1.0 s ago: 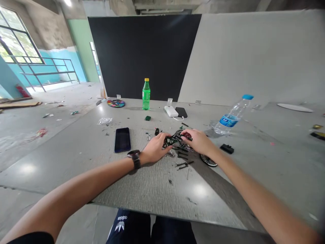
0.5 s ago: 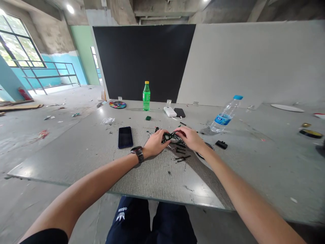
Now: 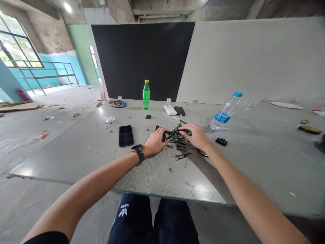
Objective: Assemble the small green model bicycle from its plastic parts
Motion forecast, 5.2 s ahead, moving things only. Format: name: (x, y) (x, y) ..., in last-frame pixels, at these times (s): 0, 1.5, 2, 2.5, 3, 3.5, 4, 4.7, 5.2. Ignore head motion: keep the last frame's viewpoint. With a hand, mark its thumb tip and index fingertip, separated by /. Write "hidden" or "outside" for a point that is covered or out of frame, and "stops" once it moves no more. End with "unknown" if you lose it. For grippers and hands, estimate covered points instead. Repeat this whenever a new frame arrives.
left hand: (170, 139)/(169, 133) (169, 139)/(168, 131) (170, 139)/(167, 129) (171, 140)/(167, 129) (170, 139)/(167, 130) (168, 137)/(165, 130) (166, 133)/(162, 128) (169, 139)/(168, 128) (167, 138)/(164, 126)
right hand: (181, 131)/(179, 130) (177, 130)/(178, 132) (174, 133)/(172, 127) (171, 134)/(170, 131) (175, 132)/(173, 130) (177, 131)/(176, 130) (174, 135)/(172, 134) (176, 132)/(175, 126) (172, 137)/(172, 129)

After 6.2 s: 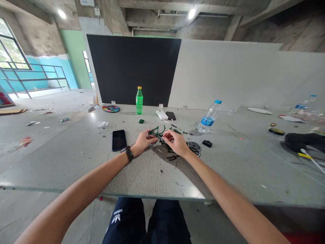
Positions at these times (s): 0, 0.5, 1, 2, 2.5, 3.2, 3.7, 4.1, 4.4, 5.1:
left hand: (159, 139)/(155, 133) (158, 138)/(156, 135) (161, 141)/(159, 137) (159, 135)/(158, 136) (157, 133)/(158, 136) (159, 134)/(160, 139) (158, 133)/(159, 136) (161, 138)/(160, 137) (162, 139)/(159, 140) (160, 136)/(155, 140)
right hand: (163, 138)/(163, 137) (164, 136)/(164, 137) (170, 131)/(170, 132) (167, 133)/(168, 133) (170, 130)/(171, 130) (168, 132)/(168, 132) (165, 136)/(164, 136) (166, 134)/(165, 134) (167, 133)/(167, 133) (171, 132)/(170, 132)

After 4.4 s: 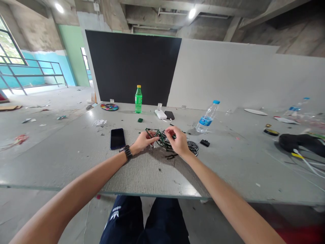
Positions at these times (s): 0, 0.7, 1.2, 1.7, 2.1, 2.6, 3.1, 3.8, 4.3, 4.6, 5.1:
left hand: (160, 137)/(158, 139) (158, 135)/(154, 139) (155, 131)/(156, 135) (153, 130)/(155, 135) (153, 131)/(155, 135) (154, 131)/(155, 136) (154, 131)/(155, 135) (158, 135)/(156, 137) (160, 138)/(157, 137) (160, 139)/(158, 136) (159, 136)/(158, 136)
right hand: (166, 132)/(165, 132) (170, 131)/(169, 132) (170, 138)/(167, 137) (167, 140)/(165, 140) (169, 133)/(168, 135) (171, 131)/(171, 134) (161, 143)/(164, 143) (166, 134)/(162, 131) (170, 137)/(166, 135) (165, 135)/(164, 132) (167, 133)/(167, 135)

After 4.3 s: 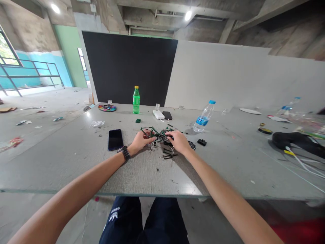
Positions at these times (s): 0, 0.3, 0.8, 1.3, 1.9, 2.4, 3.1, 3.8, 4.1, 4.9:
left hand: (157, 138)/(155, 137) (158, 139)/(156, 136) (156, 136)/(156, 137) (157, 137)/(156, 139) (157, 138)/(157, 139) (155, 136)/(155, 136) (151, 132)/(150, 134) (158, 140)/(158, 141) (159, 141)/(159, 141) (159, 142)/(160, 142)
right hand: (168, 137)/(164, 135) (163, 135)/(162, 132) (164, 133)/(165, 135) (164, 133)/(164, 135) (165, 131)/(166, 132) (163, 134)/(161, 135) (154, 143)/(152, 143) (164, 132)/(163, 130) (160, 135)/(160, 133) (161, 135)/(159, 134)

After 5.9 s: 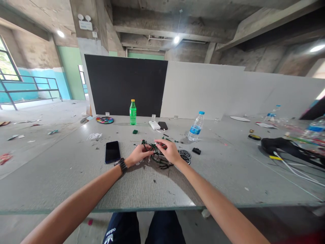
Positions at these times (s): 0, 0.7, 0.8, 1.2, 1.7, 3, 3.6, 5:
right hand: (157, 145)/(154, 142) (155, 147)/(152, 144) (155, 147)/(152, 143) (155, 148)/(155, 142) (155, 149)/(153, 140) (155, 148)/(153, 141) (155, 148)/(152, 140) (169, 148)/(167, 147)

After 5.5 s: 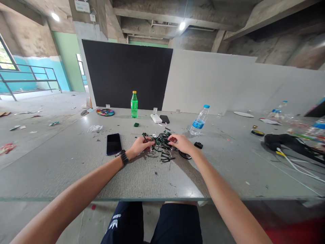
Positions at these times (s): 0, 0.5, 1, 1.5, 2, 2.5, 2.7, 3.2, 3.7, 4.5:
small green plastic chain guard: hidden hidden hidden hidden hidden hidden hidden (176, 137) (169, 130) (156, 135)
left hand: (155, 142)/(154, 145) (155, 142)/(154, 145) (154, 141)/(153, 144) (149, 132)/(151, 140) (147, 131)/(151, 139) (147, 131)/(151, 139) (147, 131)/(151, 139) (148, 131)/(152, 140) (152, 135)/(152, 141) (152, 137)/(152, 141)
right hand: (169, 143)/(168, 141) (166, 139)/(166, 140) (167, 133)/(166, 134) (166, 140)/(167, 141) (173, 143)/(170, 140) (177, 136)/(173, 134) (175, 139)/(172, 135) (174, 140)/(173, 136) (169, 132)/(169, 127) (156, 133)/(156, 133)

